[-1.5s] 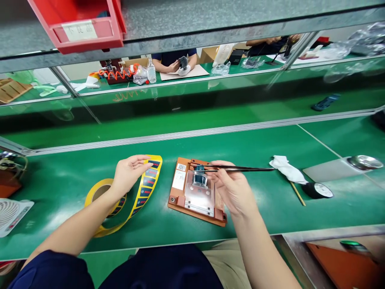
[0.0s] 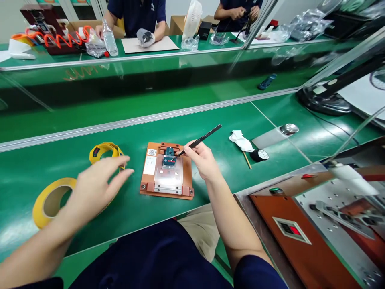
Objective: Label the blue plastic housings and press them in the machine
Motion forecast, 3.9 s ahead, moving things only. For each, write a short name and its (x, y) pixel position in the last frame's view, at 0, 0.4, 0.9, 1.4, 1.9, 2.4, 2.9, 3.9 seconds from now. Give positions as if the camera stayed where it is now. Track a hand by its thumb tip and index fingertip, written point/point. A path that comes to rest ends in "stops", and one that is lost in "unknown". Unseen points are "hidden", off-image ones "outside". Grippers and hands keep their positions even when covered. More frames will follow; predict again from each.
black tweezers: (199, 141) (199, 142) (199, 142) (201, 144) (199, 142) (216, 142) (206, 157) (215, 164)
clear hinged jig lid: (168, 173) (168, 173) (168, 173) (168, 173) (168, 173) (172, 174) (168, 218) (165, 213)
left hand: (131, 171)/(130, 158) (171, 193)/(173, 175) (170, 193)/(172, 176) (170, 193)/(173, 177) (175, 195)/(174, 169) (176, 193)/(174, 162) (162, 227)/(170, 229) (161, 208)/(169, 202)
right hand: (185, 147)/(184, 148) (185, 147)/(185, 148) (185, 148)/(185, 149) (186, 149)/(185, 151) (184, 148)/(185, 149) (204, 141)/(204, 142) (209, 164)/(209, 160) (177, 163)/(168, 161)

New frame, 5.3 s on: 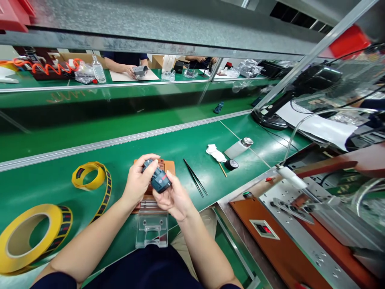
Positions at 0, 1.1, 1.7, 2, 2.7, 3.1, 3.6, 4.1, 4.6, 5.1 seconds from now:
blue plastic housing: (157, 176) (171, 168) (176, 180) (217, 198) (235, 260) (235, 267) (236, 253) (234, 247) (236, 250) (237, 249)
small dark logo label: (160, 179) (173, 173) hidden hidden hidden hidden hidden hidden hidden hidden
left hand: (157, 161)/(158, 159) (167, 169)/(165, 156) (187, 190)/(180, 172) (242, 215)/(232, 200) outside/(256, 276) outside/(259, 285) (248, 279)/(258, 264) (249, 273)/(256, 258) (252, 278)/(260, 262) (252, 276)/(261, 263)
right hand: (166, 169)/(153, 181) (165, 180)/(173, 163) (178, 196)/(187, 178) (217, 223)/(242, 204) outside outside outside outside outside outside

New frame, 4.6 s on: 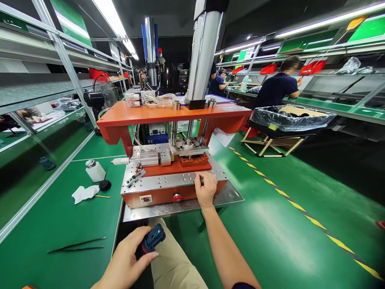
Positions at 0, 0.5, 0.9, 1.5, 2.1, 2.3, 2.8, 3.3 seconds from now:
left hand: (155, 252)/(154, 231) (154, 251)/(154, 231) (155, 251)/(153, 230) (153, 251)/(154, 228) (152, 252)/(154, 229) (152, 251)/(154, 230) (152, 250)/(153, 228) (149, 246)/(149, 226)

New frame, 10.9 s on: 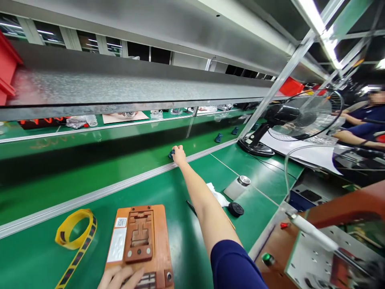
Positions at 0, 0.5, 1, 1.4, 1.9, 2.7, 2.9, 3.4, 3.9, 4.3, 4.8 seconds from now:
black tweezers: (191, 206) (191, 206) (191, 206) (191, 206) (196, 214) (202, 210) (202, 205) (111, 210) (117, 207) (166, 215) (166, 215)
yellow label roll with loose strip: (75, 241) (75, 241) (75, 241) (75, 241) (75, 241) outside outside outside outside outside outside
blue plastic housing: (172, 154) (122, 266) (125, 272) (136, 249) stops
clear hinged jig lid: outside outside outside outside outside (138, 277) stops
small dark logo label: hidden hidden hidden hidden hidden hidden hidden (57, 255) (67, 253) (136, 256) (137, 252)
right hand: (174, 154)/(172, 149) (145, 252)/(140, 229) outside/(126, 229) (132, 275)/(130, 225) (193, 225)/(192, 217) (205, 230)/(207, 225) (193, 228)/(190, 218) (74, 243)/(86, 227) (78, 242)/(94, 227) (147, 236)/(152, 229) (148, 235)/(153, 229)

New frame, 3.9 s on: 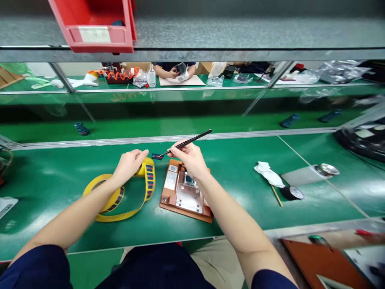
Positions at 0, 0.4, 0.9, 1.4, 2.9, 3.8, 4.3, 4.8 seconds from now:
black tweezers: (188, 142) (222, 163) (221, 164) (221, 164) (238, 187) (243, 194) stops
blue plastic housing: (190, 179) (190, 179) (190, 179) (190, 179) (190, 179) (190, 179) (191, 176) (221, 177)
clear hinged jig lid: (189, 194) (189, 194) (189, 194) (189, 194) (188, 234) (188, 229) stops
small dark logo label: (157, 157) (192, 179) (192, 178) (191, 178) (191, 179) (191, 179) (190, 178) (222, 180)
left hand: (148, 152)/(145, 159) (155, 158)/(145, 148) (189, 216)/(196, 201) (188, 214)/(195, 201) (182, 243)/(190, 251) (179, 247)/(189, 243) (189, 218)/(198, 211) (221, 169)/(218, 159)
right hand: (171, 149)/(174, 148) (208, 167)/(208, 167) (207, 169)/(208, 169) (206, 169)/(206, 169) (236, 195)/(238, 188) (196, 186)/(187, 183) (186, 184)/(196, 178) (218, 183)/(215, 180)

